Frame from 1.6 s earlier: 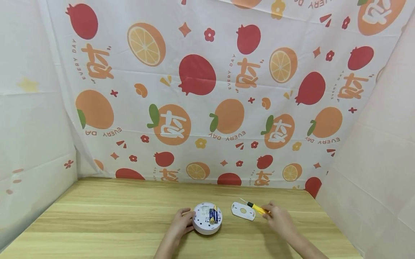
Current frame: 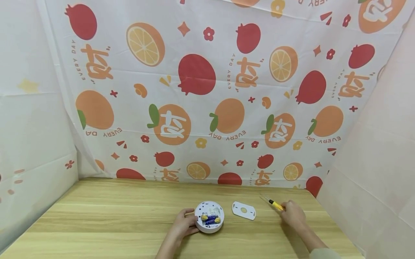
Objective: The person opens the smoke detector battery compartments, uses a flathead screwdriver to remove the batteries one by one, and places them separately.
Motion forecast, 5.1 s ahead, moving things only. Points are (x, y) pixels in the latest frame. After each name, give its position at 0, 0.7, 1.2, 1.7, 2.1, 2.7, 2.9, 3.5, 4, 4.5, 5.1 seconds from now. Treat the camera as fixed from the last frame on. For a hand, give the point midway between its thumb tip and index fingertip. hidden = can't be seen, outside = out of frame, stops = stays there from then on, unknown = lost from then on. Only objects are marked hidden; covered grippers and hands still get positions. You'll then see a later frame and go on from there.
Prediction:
right hand: (271, 211) (271, 214) (271, 215) (271, 213) (263, 204) (241, 202) (234, 204) (212, 215) (207, 223) stops

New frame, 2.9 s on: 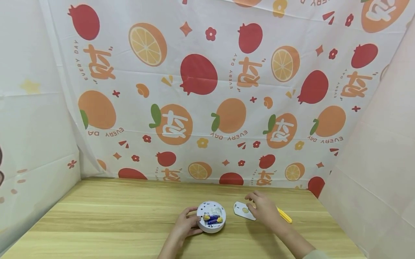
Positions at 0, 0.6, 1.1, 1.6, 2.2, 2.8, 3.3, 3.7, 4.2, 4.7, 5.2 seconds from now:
blue and yellow battery: (215, 221) (215, 221) (215, 222) (215, 221) (216, 220) (222, 215) (232, 210) (237, 206) (241, 204) (247, 204) (254, 203)
right hand: (235, 204) (213, 215) (208, 223) (208, 223) (209, 221) (215, 217) (225, 213) (230, 210) (234, 208) (241, 208) (247, 207)

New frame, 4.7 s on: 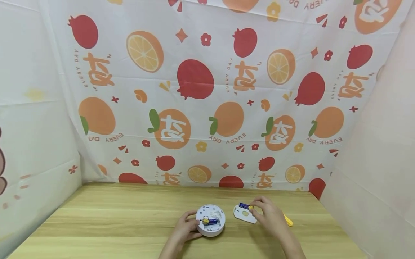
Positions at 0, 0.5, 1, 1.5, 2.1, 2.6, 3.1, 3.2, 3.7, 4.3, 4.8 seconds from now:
blue and yellow battery: (246, 206) (253, 206) (261, 207) (265, 211) (266, 217) (267, 221) (268, 225) stops
right hand: (239, 210) (246, 209) (253, 210) (256, 215) (259, 221) (259, 225) (260, 228) (260, 228) (261, 228) (259, 225) (256, 220)

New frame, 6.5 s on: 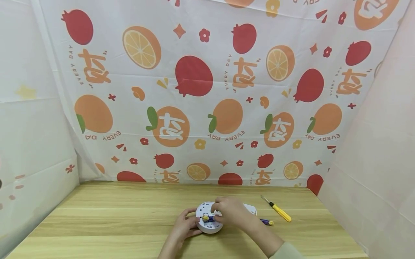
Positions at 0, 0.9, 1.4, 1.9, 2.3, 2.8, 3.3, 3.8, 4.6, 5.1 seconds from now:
blue and yellow battery: (209, 219) (213, 217) (215, 216) (222, 217) (221, 217) (222, 214) (229, 212) (238, 209) (253, 213) (261, 219)
right hand: (202, 218) (195, 219) (205, 215) (217, 218) (214, 219) (217, 217) (223, 213) (232, 211) (247, 216) (257, 222)

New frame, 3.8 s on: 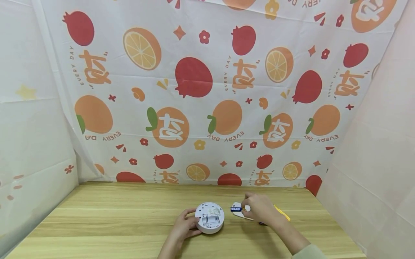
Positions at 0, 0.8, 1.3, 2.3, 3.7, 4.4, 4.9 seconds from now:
blue and yellow battery: (237, 209) (252, 213) (260, 219) (268, 228) stops
right hand: (231, 212) (246, 216) (256, 222) (263, 232) (265, 234) (257, 224) (239, 212)

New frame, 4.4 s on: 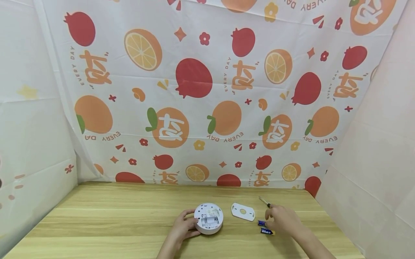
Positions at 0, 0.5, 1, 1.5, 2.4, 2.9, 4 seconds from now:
white mounting cover plate: (243, 212) (243, 212) (242, 209) (242, 210) (242, 210) (241, 209) (220, 208)
right hand: (256, 224) (238, 212) (232, 213) (232, 215) (232, 214) (231, 212) (210, 211)

